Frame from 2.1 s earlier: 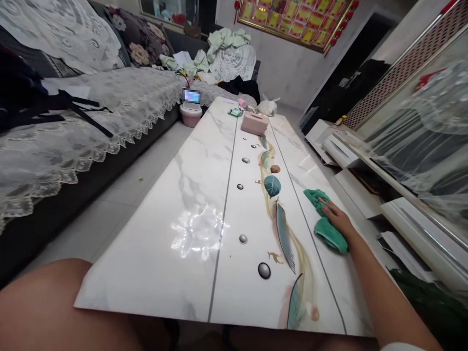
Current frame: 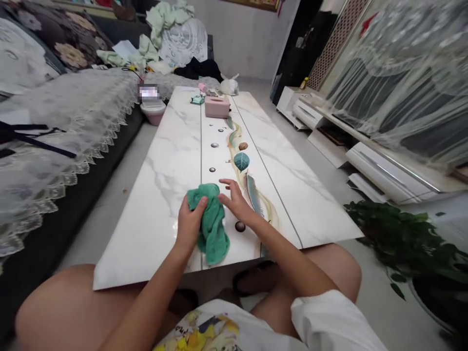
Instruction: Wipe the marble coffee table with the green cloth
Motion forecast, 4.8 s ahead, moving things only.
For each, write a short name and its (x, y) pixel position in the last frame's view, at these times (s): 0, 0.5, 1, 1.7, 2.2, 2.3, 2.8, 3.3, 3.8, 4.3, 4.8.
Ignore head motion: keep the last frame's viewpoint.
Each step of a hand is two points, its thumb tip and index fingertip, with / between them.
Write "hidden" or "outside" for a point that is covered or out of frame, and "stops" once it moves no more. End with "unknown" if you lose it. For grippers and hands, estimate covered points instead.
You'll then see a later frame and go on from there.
green cloth: (210, 220) (210, 160) (215, 189) (209, 180) (213, 125) (213, 107) (214, 196) (214, 186) (215, 164) (219, 200) (222, 178)
left hand: (208, 194)/(204, 192) (184, 120)/(186, 127) (185, 203)/(187, 207) (188, 189)/(187, 187) (150, 89)/(157, 83) (141, 72)/(149, 66) (168, 210)/(172, 208) (212, 183)/(213, 172) (214, 164)/(214, 156) (213, 220)/(218, 202) (208, 163)/(210, 162)
right hand: (212, 195)/(215, 183) (246, 146)/(246, 148) (256, 190)/(248, 190) (233, 171)/(233, 175) (277, 68)/(275, 89) (288, 58)/(280, 81) (281, 193)/(274, 193) (219, 185)/(214, 174) (219, 160)/(214, 155) (230, 213)/(218, 204) (231, 163)/(229, 165)

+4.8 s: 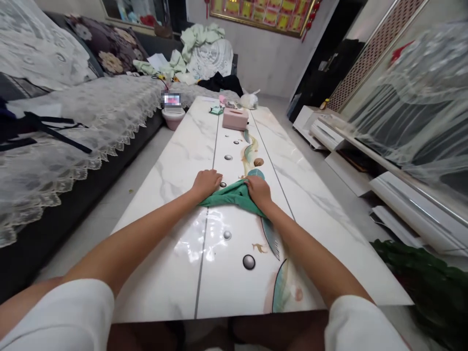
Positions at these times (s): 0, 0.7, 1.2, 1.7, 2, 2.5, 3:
green cloth: (233, 196) (252, 141) (230, 239) (225, 284) (225, 239) (228, 238) (272, 239)
left hand: (219, 178)/(221, 176) (203, 93)/(194, 85) (153, 287)/(172, 287) (109, 347)/(115, 347) (182, 215)/(175, 208) (170, 259)/(159, 276) (301, 266)/(295, 264)
right hand: (244, 181)/(241, 183) (298, 93)/(302, 99) (284, 283)/(284, 283) (349, 310)/(339, 304) (282, 219)/(283, 205) (308, 255)/(303, 257) (320, 261)/(312, 258)

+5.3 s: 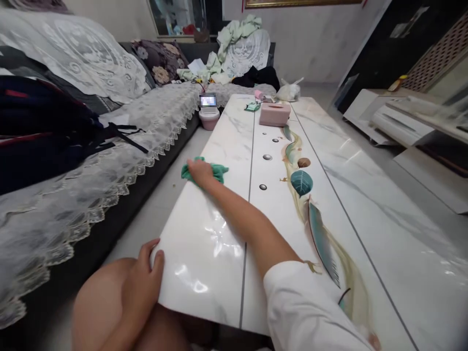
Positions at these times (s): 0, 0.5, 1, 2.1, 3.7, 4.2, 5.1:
green cloth: (205, 172) (450, 245) (186, 194) (233, 188) (394, 238) (186, 219) (389, 261)
left hand: (157, 249)/(156, 244) (157, 250)/(154, 244) (157, 249)/(157, 244) (159, 249)/(156, 243) (154, 266)/(156, 256) stops
right hand: (196, 168)/(199, 164) (440, 196)/(411, 211) (161, 195)/(160, 194) (216, 187)/(219, 184) (379, 214)/(384, 217) (164, 227)/(172, 217) (369, 232)/(381, 228)

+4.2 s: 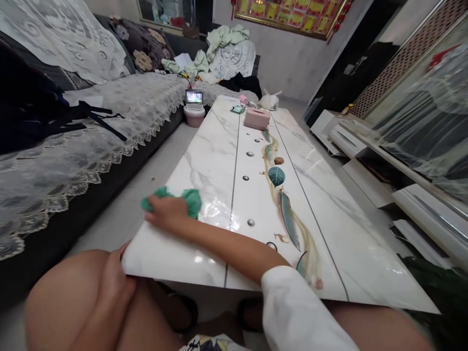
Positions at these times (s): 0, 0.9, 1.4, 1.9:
green cloth: (174, 203) (334, 234) stops
right hand: (152, 209)/(159, 201) (322, 214)/(331, 211) (321, 213)/(327, 213) (322, 212)/(327, 213)

